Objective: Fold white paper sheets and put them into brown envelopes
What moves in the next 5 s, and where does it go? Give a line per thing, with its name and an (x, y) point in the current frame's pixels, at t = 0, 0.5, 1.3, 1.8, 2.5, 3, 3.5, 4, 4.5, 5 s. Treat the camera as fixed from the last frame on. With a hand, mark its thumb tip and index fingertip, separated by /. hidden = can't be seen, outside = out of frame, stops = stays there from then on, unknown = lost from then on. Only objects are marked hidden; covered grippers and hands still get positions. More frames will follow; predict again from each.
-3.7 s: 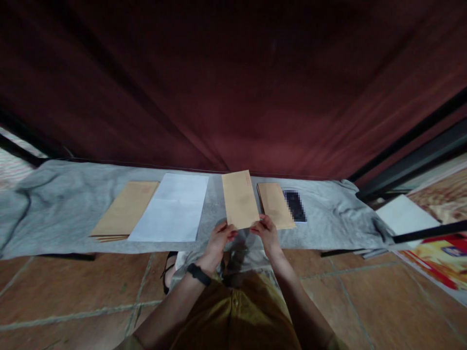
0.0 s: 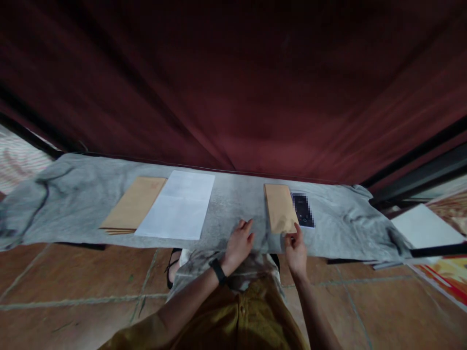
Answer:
white paper sheet: (179, 204) (179, 204) (179, 204) (180, 205) (190, 204) (227, 214) (228, 218) (228, 217) (231, 207) (239, 159)
left hand: (252, 234)/(255, 221) (173, 230)/(153, 219) (169, 234)/(156, 224) (170, 233)/(157, 224) (156, 225)/(146, 217) (202, 223)/(195, 216) (205, 226)/(201, 216) (212, 213)/(209, 211) (213, 202)/(211, 199) (212, 166)/(204, 165)

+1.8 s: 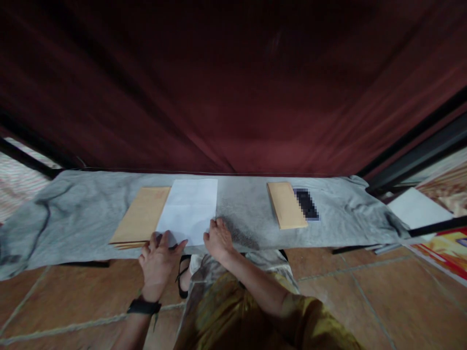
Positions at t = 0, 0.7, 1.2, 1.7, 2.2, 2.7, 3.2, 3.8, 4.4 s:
white paper sheet: (189, 211) (199, 209) (237, 215) (237, 219) (237, 218) (239, 208) (245, 160) (237, 218) (242, 211)
left hand: (182, 241)/(167, 233) (169, 234)/(157, 227) (214, 227)/(204, 221) (216, 229)/(210, 221) (221, 216)/(217, 214) (222, 205)/(220, 203) (220, 170)/(212, 169) (212, 225)/(226, 217) (213, 219)/(231, 205)
right hand: (207, 234)/(209, 224) (227, 225)/(224, 218) (263, 232)/(261, 230) (263, 223)/(260, 221) (258, 213)/(259, 217) (260, 204)/(263, 201) (271, 171)/(272, 167) (265, 237)/(253, 227) (269, 240)/(256, 222)

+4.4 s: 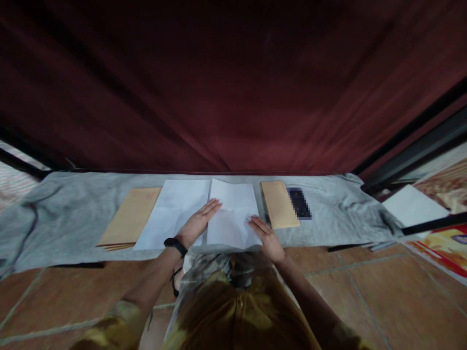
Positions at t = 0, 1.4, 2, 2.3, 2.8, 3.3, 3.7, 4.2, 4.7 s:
left hand: (203, 220)/(222, 206) (236, 238)/(238, 225) (234, 231)/(233, 215) (237, 216)/(231, 205) (236, 217)/(232, 205) (237, 218)/(235, 205) (236, 218)/(233, 208) (236, 237)/(233, 221) (228, 251)/(234, 232)
right hand: (260, 240)/(247, 223) (236, 223)/(234, 212) (240, 226)/(242, 213) (242, 226)/(241, 213) (235, 207)/(234, 198) (241, 190)/(243, 182) (221, 204)/(216, 199) (221, 200)/(217, 192) (221, 199)/(219, 191)

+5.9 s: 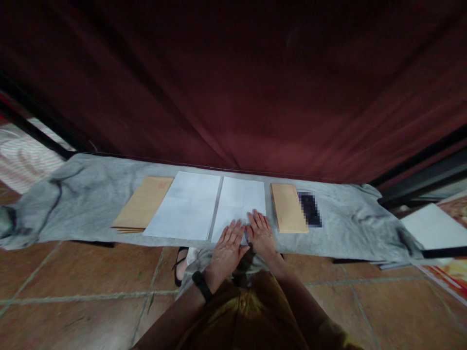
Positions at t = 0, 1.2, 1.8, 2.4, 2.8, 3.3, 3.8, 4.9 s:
left hand: (247, 246)/(245, 227) (246, 223)/(240, 209) (239, 226)/(231, 212) (202, 219)/(193, 207) (202, 230)/(192, 218) (198, 225)/(188, 213) (224, 221)/(220, 207) (235, 242)/(235, 222)
right hand: (248, 228)/(249, 215) (249, 227)/(249, 215) (253, 231)/(254, 217) (253, 232)/(255, 218) (253, 232)/(255, 218) (254, 231)/(255, 218) (253, 226)/(254, 214) (257, 247)/(256, 230)

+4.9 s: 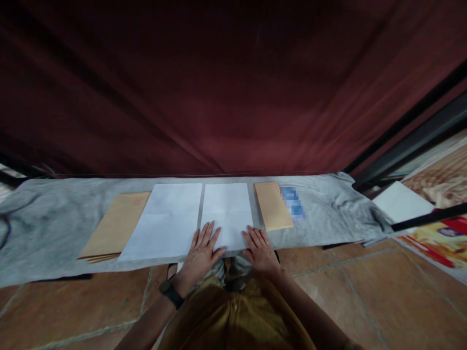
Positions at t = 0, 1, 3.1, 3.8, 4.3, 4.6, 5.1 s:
stack of brown envelopes: (116, 226) (111, 228) hidden (134, 227) stops
left hand: (222, 249)/(221, 229) (143, 234)/(132, 227) unknown
right hand: (245, 251)/(243, 233) (254, 255)/(244, 238) (250, 251)/(243, 235) (248, 250)/(243, 235) (238, 253)/(235, 235) (237, 250)/(232, 233) (237, 237)/(233, 227)

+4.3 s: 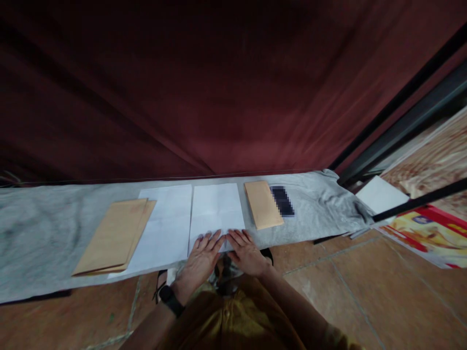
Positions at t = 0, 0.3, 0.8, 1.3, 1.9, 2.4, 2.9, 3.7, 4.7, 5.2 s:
white paper sheet: (217, 215) (217, 215) (217, 215) (217, 215) (217, 215) (217, 215) (217, 215) (217, 215) (219, 236) (221, 239)
left hand: (214, 252)/(225, 239) (214, 251)/(224, 236) (213, 252)/(221, 235) (215, 251)/(221, 236) (214, 253)/(219, 235) (223, 222)/(222, 210) (212, 230)/(204, 217) (204, 256)/(216, 241) (183, 255)/(200, 237) (188, 253)/(201, 246)
right hand: (230, 255)/(225, 237) (228, 251)/(223, 235) (228, 239)/(224, 229) (217, 221)/(216, 210) (223, 224)/(223, 211) (225, 230)/(222, 218) (227, 231)/(226, 217) (243, 251)/(232, 236) (245, 255)/(236, 249) (248, 255)/(240, 245)

